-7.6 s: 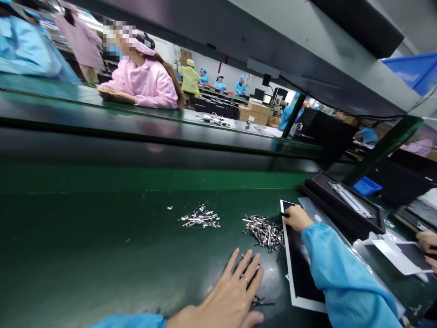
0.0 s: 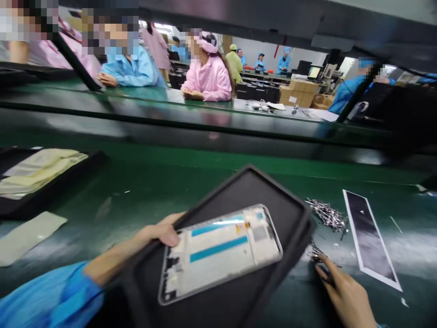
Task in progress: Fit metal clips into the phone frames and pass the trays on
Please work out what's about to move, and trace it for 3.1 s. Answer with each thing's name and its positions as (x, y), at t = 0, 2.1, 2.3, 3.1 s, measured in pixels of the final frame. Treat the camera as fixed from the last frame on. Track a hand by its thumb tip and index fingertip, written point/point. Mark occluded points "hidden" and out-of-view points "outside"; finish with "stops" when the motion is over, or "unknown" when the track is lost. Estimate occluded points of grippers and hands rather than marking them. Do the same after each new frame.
black tweezers: (322, 267) (347, 267) (351, 265) (375, 252)
right hand: (326, 274)/(317, 259) (351, 259)/(342, 261) (344, 262)/(334, 269) (346, 239)/(345, 246)

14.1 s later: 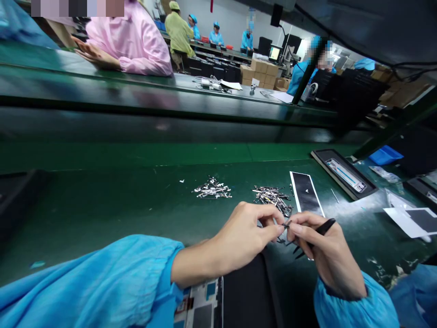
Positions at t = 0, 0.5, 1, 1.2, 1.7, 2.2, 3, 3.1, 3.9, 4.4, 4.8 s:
black tweezers: (315, 235) (309, 234) (292, 203) (309, 214) (307, 259) (379, 303) (383, 276) (373, 271) (373, 273) stops
thin metal clip: (285, 225) (286, 228) (269, 234) (271, 232) (275, 234) hidden hidden hidden hidden hidden hidden
left hand: (283, 229)/(288, 236) (285, 229)/(290, 242) (282, 223)/(284, 230) (279, 223)/(281, 227) (277, 222)/(276, 224) (312, 278)/(303, 298) (306, 290)/(311, 274) (312, 290)/(314, 275) (316, 293)/(318, 277) (319, 293)/(319, 279) (320, 293)/(320, 279)
right hand: (289, 223)/(287, 228) (288, 219)/(289, 233) (283, 198)/(284, 205) (292, 207)/(290, 214) (279, 250)/(279, 262) (343, 284)/(340, 284) (356, 264)/(350, 259) (352, 261)/(348, 257) (350, 261)/(349, 261) stops

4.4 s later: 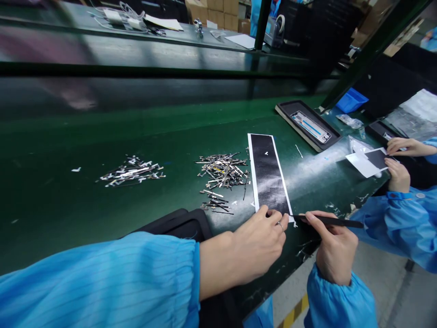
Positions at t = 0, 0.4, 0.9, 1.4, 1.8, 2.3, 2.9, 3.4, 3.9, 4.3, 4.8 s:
black tweezers: (329, 220) (329, 221) (334, 224) (328, 224) (330, 227) (377, 265) (362, 276) (363, 279) (367, 282) (375, 289) (397, 307)
left hand: (276, 250)/(279, 237) (277, 250)/(280, 237) (272, 251)/(278, 235) (270, 251)/(277, 235) (271, 252)/(278, 236) (283, 238)/(287, 258) (285, 271)/(293, 271) (280, 278)/(289, 281) (282, 272)/(290, 284) (281, 272)/(285, 287) (274, 265)/(277, 286)
right hand: (309, 214)/(309, 214) (308, 214)/(310, 213) (314, 217)/(316, 217) (307, 216)/(308, 218) (309, 217)/(311, 219) (336, 247)/(338, 248) (323, 262)/(328, 262) (325, 268)/(330, 268) (324, 267)/(329, 268) (321, 267)/(328, 268) (348, 278)/(348, 275)

